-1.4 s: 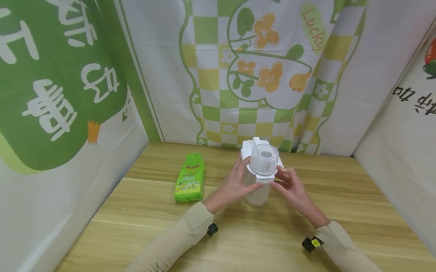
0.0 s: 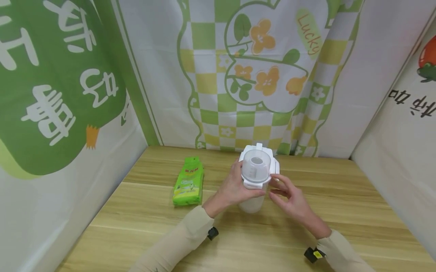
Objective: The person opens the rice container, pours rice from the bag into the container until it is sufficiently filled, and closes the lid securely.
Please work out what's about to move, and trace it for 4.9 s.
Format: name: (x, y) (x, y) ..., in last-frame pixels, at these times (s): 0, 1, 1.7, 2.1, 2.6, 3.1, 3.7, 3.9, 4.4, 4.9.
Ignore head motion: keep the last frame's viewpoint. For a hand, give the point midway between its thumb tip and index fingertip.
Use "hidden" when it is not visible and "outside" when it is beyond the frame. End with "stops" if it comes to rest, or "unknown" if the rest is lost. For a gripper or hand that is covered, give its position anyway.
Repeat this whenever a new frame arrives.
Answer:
left hand: (249, 174) (246, 174) (237, 171) (236, 169) (235, 169) (233, 163) (230, 161) (233, 162) (238, 164) (238, 164)
right hand: (263, 184) (270, 176) (275, 174) (275, 170) (271, 174) (266, 174) stops

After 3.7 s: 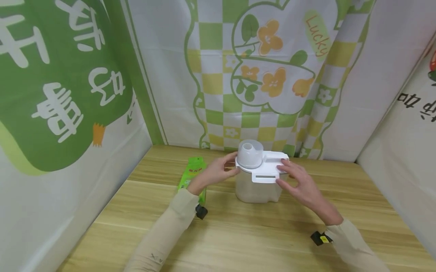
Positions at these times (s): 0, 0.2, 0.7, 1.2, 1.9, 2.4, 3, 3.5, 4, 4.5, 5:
left hand: (234, 161) (238, 163) (243, 165) stops

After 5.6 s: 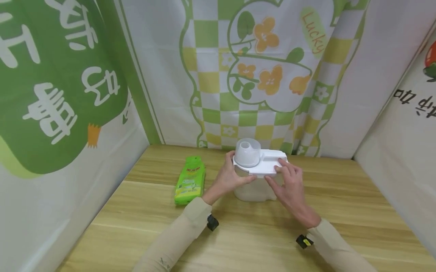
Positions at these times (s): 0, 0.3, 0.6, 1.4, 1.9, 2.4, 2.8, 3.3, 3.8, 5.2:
left hand: (240, 164) (239, 165) (238, 166) (237, 170) (237, 167) (234, 164) (232, 160) (231, 158) (235, 163) (258, 176)
right hand: (264, 174) (265, 173) (269, 172) (274, 159) (275, 160) (277, 163) (277, 166) (270, 172) (268, 175) (272, 171)

